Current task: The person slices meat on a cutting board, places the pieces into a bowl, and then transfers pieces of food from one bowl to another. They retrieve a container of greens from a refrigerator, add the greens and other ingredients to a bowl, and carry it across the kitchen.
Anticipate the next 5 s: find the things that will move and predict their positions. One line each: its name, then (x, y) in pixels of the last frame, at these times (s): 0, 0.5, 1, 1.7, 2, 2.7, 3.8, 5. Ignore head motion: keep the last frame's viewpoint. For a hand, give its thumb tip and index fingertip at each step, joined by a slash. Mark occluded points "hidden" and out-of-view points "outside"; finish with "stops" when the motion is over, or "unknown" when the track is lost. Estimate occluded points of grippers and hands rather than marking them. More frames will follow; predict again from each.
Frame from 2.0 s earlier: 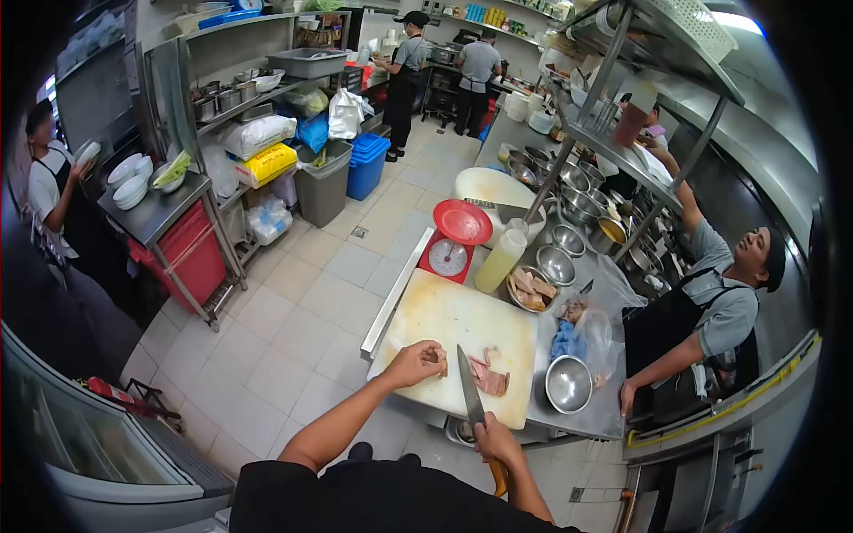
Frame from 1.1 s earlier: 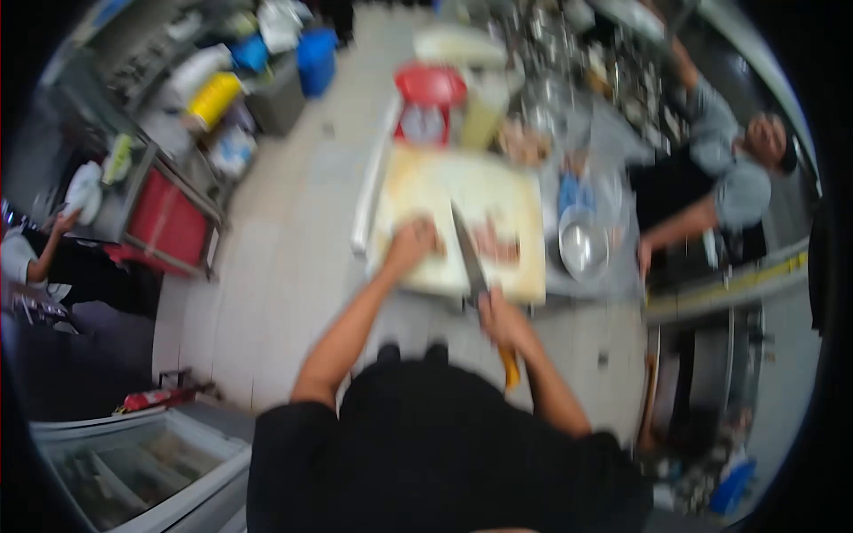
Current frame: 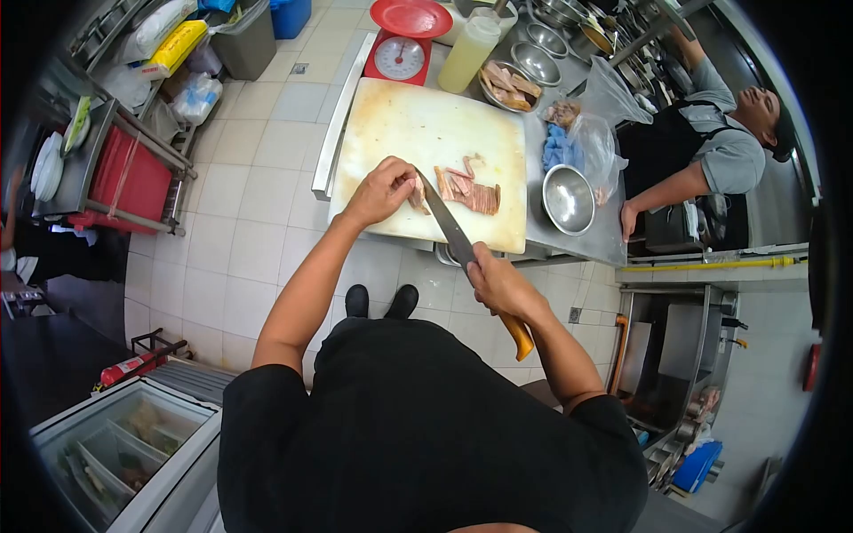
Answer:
large knife with yellow handle: (465, 255) (476, 249) (466, 237) (446, 221) (449, 229) (454, 234) (455, 257) (460, 253)
small chunk of meat: (417, 197) (418, 197) (416, 195) (417, 197) (415, 202) (421, 203) (429, 208) (433, 209)
left hand: (412, 183)/(412, 177) (411, 183)/(412, 176) (408, 180)/(411, 173) (408, 181)/(410, 176) (404, 187)/(406, 177) (415, 194)/(421, 185) (417, 227)/(422, 202) (465, 147)/(470, 139)
right hand: (471, 264)/(478, 263) (486, 259)/(495, 258) (477, 245)/(484, 246) (449, 226)/(458, 228) (454, 239)/(462, 241) (458, 246)/(463, 250) (456, 256)/(449, 258) (461, 255)/(458, 260)

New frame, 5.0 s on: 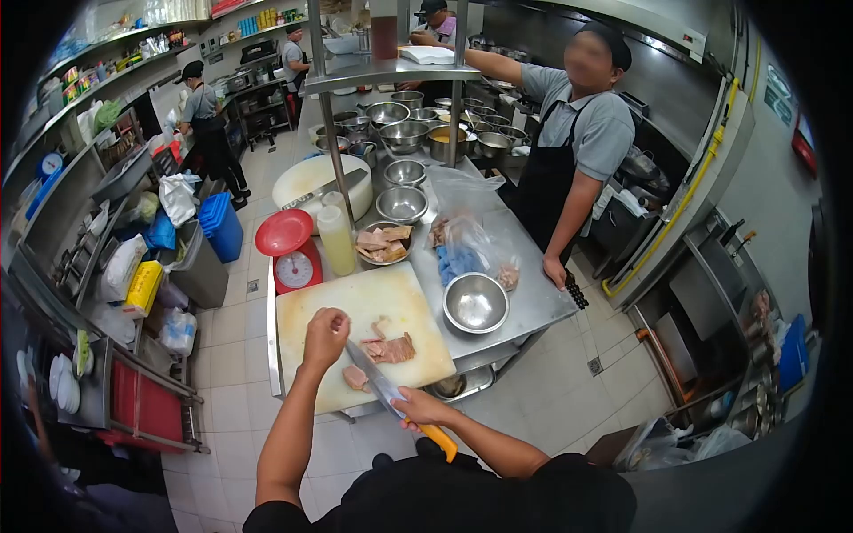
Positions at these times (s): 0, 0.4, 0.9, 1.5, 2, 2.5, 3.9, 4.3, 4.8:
large knife with yellow handle: (393, 400) (393, 397) (392, 396) (391, 406) (411, 400) (406, 388) (389, 387) (383, 393) (386, 394)
small chunk of meat: (355, 378) (355, 378) (351, 377) (345, 379) (351, 375) (342, 380) (336, 368) (337, 369) (330, 374)
left hand: (346, 324)/(348, 316) (314, 330)/(309, 317) (349, 398)/(348, 383) (345, 393)/(344, 387) (347, 380)/(346, 371) (348, 379)/(336, 378) (326, 374)/(324, 368) (329, 368)/(330, 364) (322, 379)/(323, 370)
right hand: (393, 401)/(396, 405) (392, 398)/(394, 404) (393, 396)/(393, 402) (391, 405)/(388, 407) (413, 403)/(417, 408) (407, 395)/(413, 398) (401, 394)/(411, 390) (402, 400)/(403, 396) (394, 400)/(403, 395)

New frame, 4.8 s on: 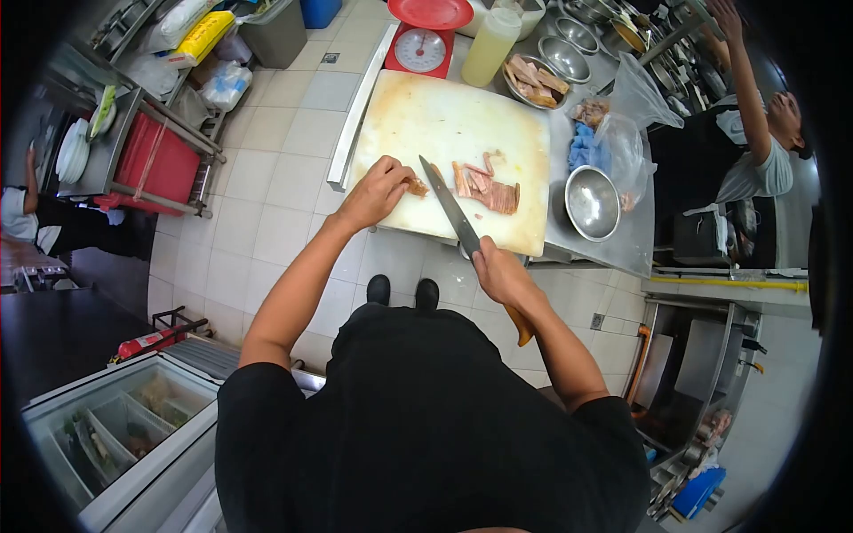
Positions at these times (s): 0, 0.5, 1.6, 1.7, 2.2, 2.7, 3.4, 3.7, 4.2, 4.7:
large knife with yellow handle: (471, 243) (476, 250) (472, 256) (470, 253) (473, 249) (469, 240) (440, 219) (457, 241) (439, 234) (451, 236)
small chunk of meat: (416, 187) (416, 190) (415, 183) (411, 182) (410, 186) (410, 189) (407, 188) (409, 189) (410, 186) (396, 192)
left hand: (404, 187)/(412, 178) (407, 182)/(410, 175) (409, 169)/(407, 168) (407, 168)/(405, 166) (403, 178)/(403, 175) (402, 179)/(403, 175) (404, 178)/(404, 173) (405, 180)/(405, 175) (403, 181)/(405, 176) (389, 189)/(389, 179)
right hand: (476, 255)/(487, 254) (485, 262)/(495, 259) (477, 269)/(485, 266) (476, 265)/(486, 265) (482, 262)/(492, 259) (479, 251)/(490, 250) (454, 237)/(456, 232) (474, 252)/(475, 246) (452, 253)/(453, 243) (463, 250)/(468, 246)

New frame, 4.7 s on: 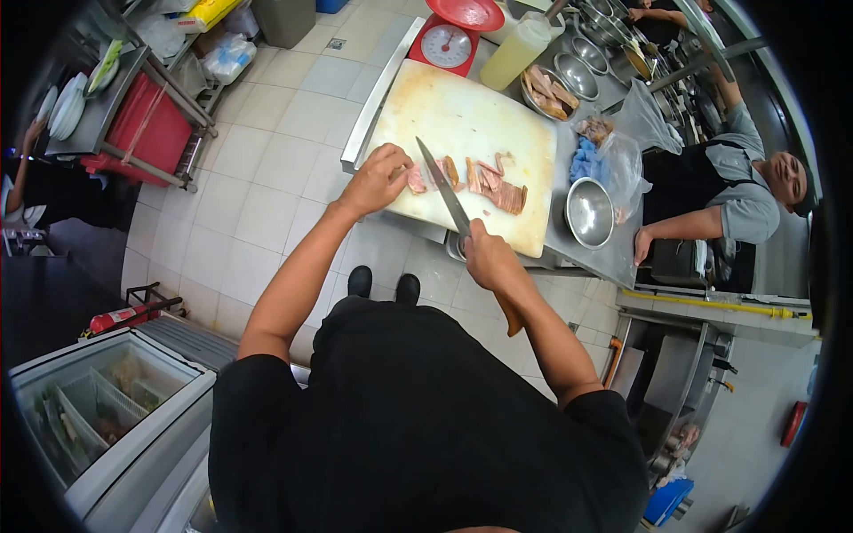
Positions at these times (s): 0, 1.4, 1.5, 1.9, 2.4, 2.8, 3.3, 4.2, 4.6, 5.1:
large knife with yellow handle: (464, 228) (449, 237) (471, 236) (467, 242) (465, 245) (468, 238) (438, 247) (479, 254) (482, 251) (467, 246)
small chunk of meat: (416, 179) (413, 175) (422, 174) (429, 178) (427, 178) (420, 176) (456, 173) (439, 185) (434, 187) (430, 188)
left hand: (407, 174)/(409, 165) (404, 171)/(407, 166) (409, 163)/(411, 157) (427, 164)/(430, 160) (424, 162)/(426, 160) (429, 139)/(433, 134) (450, 172)/(455, 166) (434, 191)/(443, 187) (432, 172)/(434, 167) (434, 168)/(436, 167)
right hand: (476, 243)/(480, 239) (454, 251)/(466, 249) (474, 250)/(485, 249) (477, 258)/(482, 255) (477, 262)/(481, 258) (472, 252)/(481, 251) (444, 261)/(450, 259) (485, 264)/(490, 266) (488, 268)/(493, 266) (473, 268)/(475, 259)

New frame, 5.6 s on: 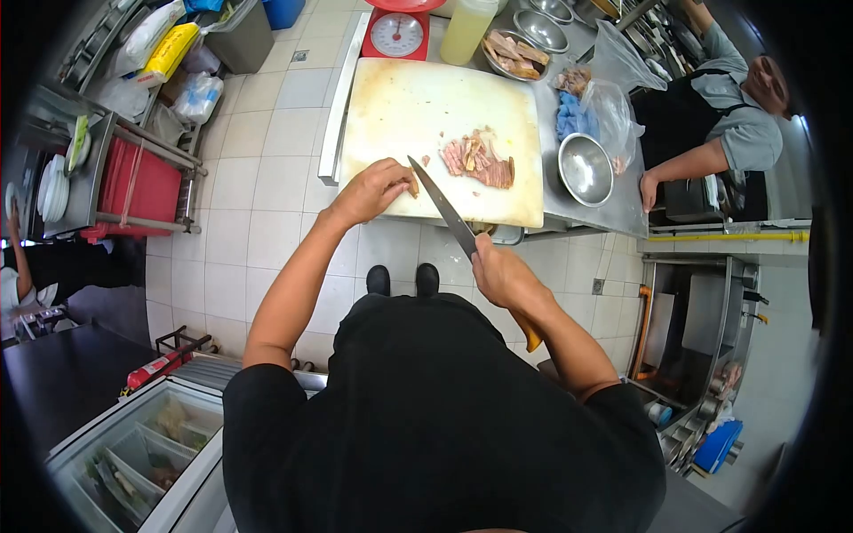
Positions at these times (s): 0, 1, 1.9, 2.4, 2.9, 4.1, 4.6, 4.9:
large knife with yellow handle: (471, 247) (440, 234) (471, 247) (466, 230) (466, 239) (470, 229) (460, 225) (525, 216)
small chunk of meat: (412, 187) (410, 188) (418, 186) (412, 183) (395, 188) (426, 182) (426, 177) (431, 172)
left hand: (405, 186)/(413, 178) (403, 183)/(408, 176) (410, 175)/(413, 174) (402, 174)/(409, 172) (393, 190)/(390, 185) (418, 178)/(421, 177) (418, 178)/(421, 173) (445, 178)/(424, 147)
right hand: (479, 257)/(488, 256) (448, 252)/(453, 247) (489, 264)/(491, 259) (474, 242)/(483, 239) (479, 251)/(485, 249) (487, 245)/(487, 240) (477, 245)/(479, 239) (529, 234)/(537, 227)

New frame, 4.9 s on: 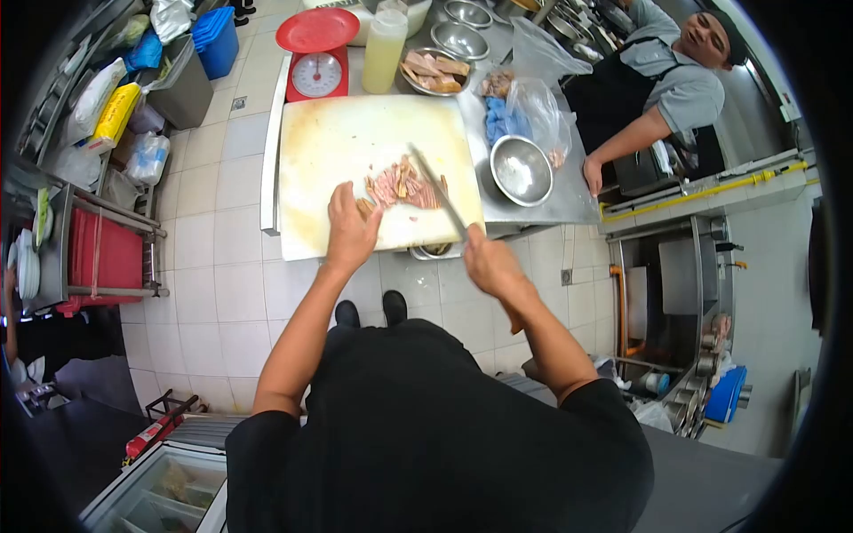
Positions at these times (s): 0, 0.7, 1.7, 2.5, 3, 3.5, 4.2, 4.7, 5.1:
large knife with yellow handle: (462, 231) (458, 254) (514, 238) (572, 239) (566, 242) (486, 225) (457, 234) (500, 229) (567, 241)
pile of sliced meat strips: (405, 187) (427, 184) (474, 165) (523, 177) stops
left hand: (377, 210)/(353, 184) (448, 192)/(430, 174) (490, 168)/(490, 154) (487, 135)/(481, 128) (479, 149)/(474, 142) (391, 178)/(379, 163) (421, 178)/(410, 161) (489, 149)/(493, 132) (539, 130)/(534, 117)
right hand: (469, 248)/(476, 239) (457, 265)/(460, 268) (517, 248)/(515, 252) (572, 247)/(568, 251) (566, 256)/(560, 259) (494, 231)/(491, 236) (459, 239)/(457, 248) (502, 237)/(497, 245) (570, 240)/(562, 248)

